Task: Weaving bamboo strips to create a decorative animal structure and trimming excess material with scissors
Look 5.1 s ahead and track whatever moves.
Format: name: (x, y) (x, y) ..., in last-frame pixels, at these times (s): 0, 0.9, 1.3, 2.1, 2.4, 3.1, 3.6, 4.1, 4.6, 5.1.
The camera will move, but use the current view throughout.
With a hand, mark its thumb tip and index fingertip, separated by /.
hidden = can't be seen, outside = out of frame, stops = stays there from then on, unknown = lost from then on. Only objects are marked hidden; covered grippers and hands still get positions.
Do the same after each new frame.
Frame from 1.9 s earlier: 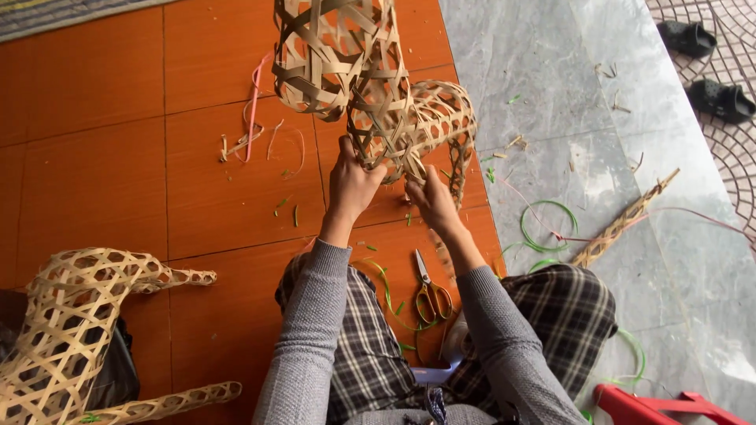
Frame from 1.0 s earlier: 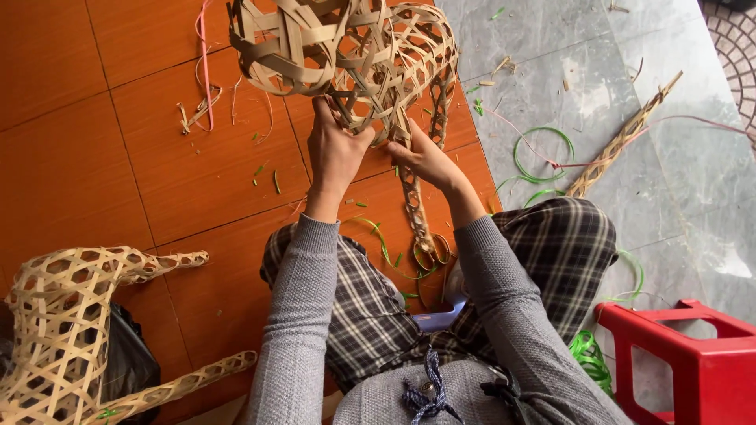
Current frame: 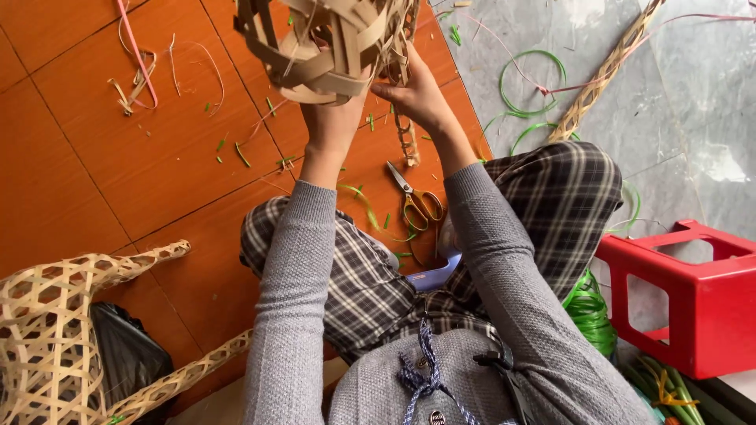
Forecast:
woven bamboo animal figure: (348, 35) (350, 28) outside (356, 15) (352, 7) outside outside outside outside (174, 108)
yellow-handled scissors: (415, 201) (415, 201) (415, 201) (415, 201) (415, 201) (411, 184) (360, 182) (351, 158) (365, 135) (450, 133)
left hand: (369, 62)/(351, 53) (371, 60)/(345, 39) (339, 57)/(298, 38) (376, 72)/(344, 78) (371, 63)/(344, 73) (210, 2)/(208, 27) (184, 24)/(197, 61) (178, 33)/(197, 61) (193, 36)/(189, 45) (128, 98)/(140, 130)
right hand: (367, 84)/(375, 38) (368, 76)/(375, 51) (361, 98)/(375, 91) (352, 107)/(365, 82) (366, 103)/(361, 95) (417, 206)/(416, 190) (353, 205)/(336, 174) (350, 174)/(321, 152) (352, 134)/(348, 131) (433, 155)/(436, 141)

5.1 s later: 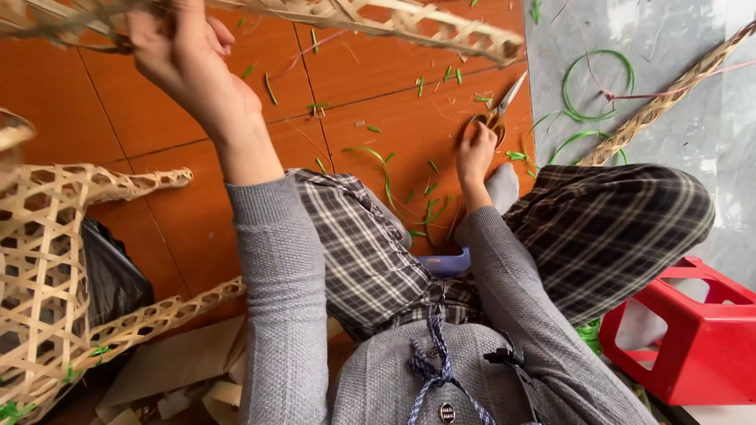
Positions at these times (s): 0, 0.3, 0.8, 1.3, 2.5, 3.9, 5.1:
woven bamboo animal figure: (236, 9) (339, 28) outside outside outside outside (561, 33)
green plastic tying strip: (383, 165) (383, 165) (375, 150) (535, 39) (613, 3) (616, 19) hidden
left hand: outside/(188, 27) outside/(291, 2) (352, 20)/(318, 35) (420, 6)/(378, 15) outside (495, 6)/(482, 8) (486, 45)/(459, 53)
right hand: (470, 135)/(476, 120) (468, 113)/(461, 99) (369, 179)/(365, 162) outside (568, 2)/(571, 13) (604, 21)/(610, 11) (540, 39)/(488, 77)

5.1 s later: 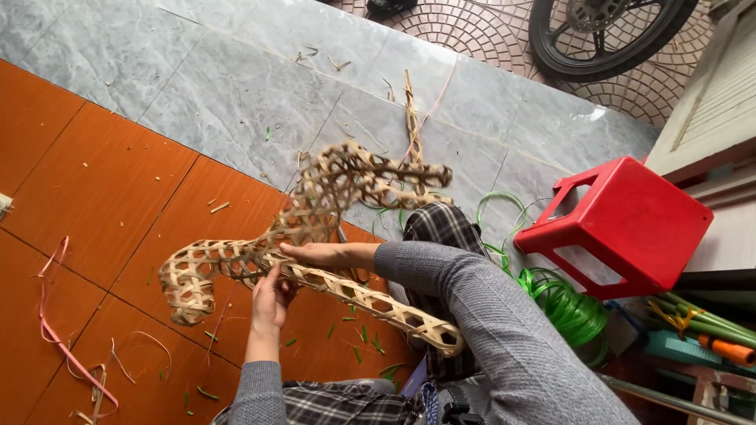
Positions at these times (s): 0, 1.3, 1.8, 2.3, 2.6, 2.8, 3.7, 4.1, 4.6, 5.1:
woven bamboo animal figure: (301, 222) (319, 228) (334, 246) (328, 247) (328, 248) (330, 247) (329, 246) (327, 249) (326, 244) (325, 252)
green plastic tying strip: hidden hidden hidden hidden (292, 285) (298, 321) (320, 306) (321, 288) (283, 315) (318, 300)
left hand: (278, 260)/(274, 274) (300, 284)/(298, 283) (307, 296)/(308, 306) (302, 278)/(306, 280) (306, 293)/(304, 289) (302, 286)/(302, 282) (305, 282)/(307, 283) (302, 281)/(307, 291) (307, 277)/(310, 279) (305, 276)/(309, 285)
right hand: (276, 249)/(290, 274) (295, 272)/(306, 280) (311, 297)/(320, 284) (306, 287)/(307, 282) (292, 283)/(285, 283) (306, 285)/(299, 286) (306, 277)/(302, 279) (322, 276)/(326, 278) (298, 264)/(301, 272) (315, 286)/(323, 286)

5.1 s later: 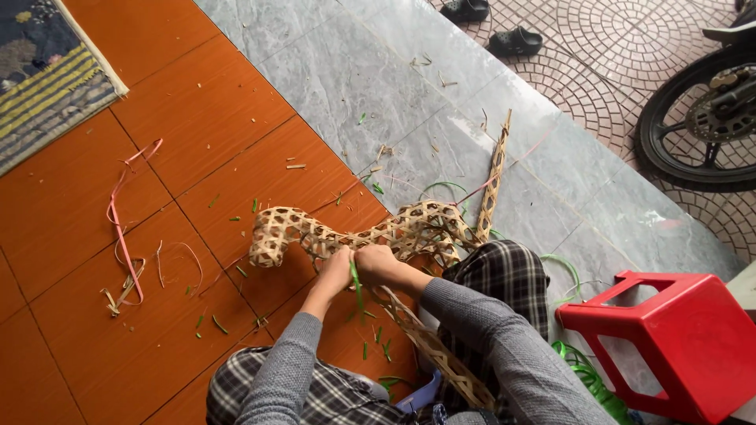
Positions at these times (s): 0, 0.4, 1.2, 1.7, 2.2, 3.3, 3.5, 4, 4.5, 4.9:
woven bamboo animal figure: (378, 238) (381, 231) (381, 228) (384, 231) (370, 236) (371, 240) (376, 238) (370, 247) (367, 240) (367, 249)
yellow-handled scissors: hidden hidden hidden hidden hidden hidden hidden hidden (427, 274) (407, 294)
green plastic tying strip: (356, 279) (345, 244) (350, 235) (347, 245) (347, 239) (344, 257) (367, 272) (359, 273) (346, 263) (343, 270)
left hand: (353, 252)/(351, 262) (358, 252)/(355, 252) (348, 241)/(347, 241) (348, 255)/(341, 242) (343, 260)/(340, 245) (349, 281)/(353, 271) (353, 272)/(358, 264) (359, 254)/(361, 255) (355, 252)/(360, 254) (350, 256)/(353, 257)
right hand: (358, 265)/(365, 268) (346, 256)/(342, 259) (353, 249)/(353, 249) (357, 257)/(360, 255) (351, 260)/(351, 259) (360, 255)/(363, 244) (344, 260)/(338, 251) (395, 288)/(394, 284) (396, 296)/(404, 270) (398, 298)/(400, 302)

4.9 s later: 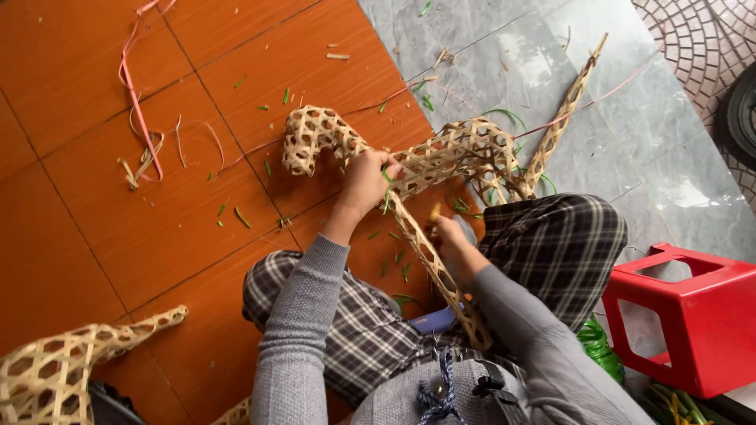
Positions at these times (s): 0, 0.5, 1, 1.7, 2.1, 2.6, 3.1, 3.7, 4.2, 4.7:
woven bamboo animal figure: (419, 163) (402, 182) (397, 182) (400, 186) (395, 191) (391, 136) (331, 71) (338, 73) (331, 77) (331, 80)
yellow-handled scissors: (436, 217) (441, 219) (416, 221) (397, 249) stops
green plastic tying strip: (387, 181) (380, 172) (384, 166) (410, 166) (400, 161) (381, 164) (354, 149) (350, 162) (340, 159) (339, 160)
left hand: (399, 167)/(401, 169) (393, 162)/(395, 163) (394, 162)/(397, 165) (408, 169)/(410, 176) (365, 158)/(361, 163) (338, 129)/(339, 139) (329, 108)/(327, 111) (335, 113)/(331, 117) (321, 105)/(309, 89) (324, 109)/(327, 108)
right hand: (426, 219)/(427, 223) (436, 238)/(448, 216) (402, 234)/(419, 220) (408, 173)/(399, 157) (416, 154)/(410, 151) (407, 157)/(398, 152) (370, 142)/(372, 136) (356, 154)/(357, 154) (355, 152)/(355, 153) (342, 158)/(336, 156)

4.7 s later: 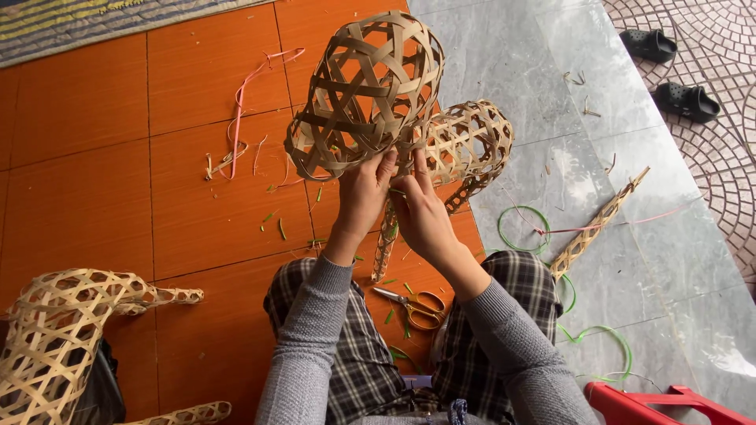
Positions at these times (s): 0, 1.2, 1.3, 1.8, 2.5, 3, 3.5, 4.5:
woven bamboo animal figure: (408, 136) (396, 126) (393, 125) (392, 130) (391, 139) (388, 134) (391, 143) (397, 146)
green plastic tying strip: (395, 196) (396, 223) (397, 218) (429, 149) (386, 218) (403, 223) (392, 166) (402, 165)
left hand: (396, 154)/(396, 156) (397, 142)/(408, 133) (398, 140)/(406, 127) (401, 150)/(407, 136) (384, 152)/(397, 156) (373, 156)/(384, 168) (367, 163)/(371, 164) (395, 170)/(399, 178)
right hand: (397, 195)/(393, 192) (391, 194)/(388, 192) (394, 191)/(391, 189) (442, 150)/(443, 155) (393, 161)/(388, 159) (391, 178)/(384, 153) (402, 180)/(397, 159) (399, 178)/(400, 182)

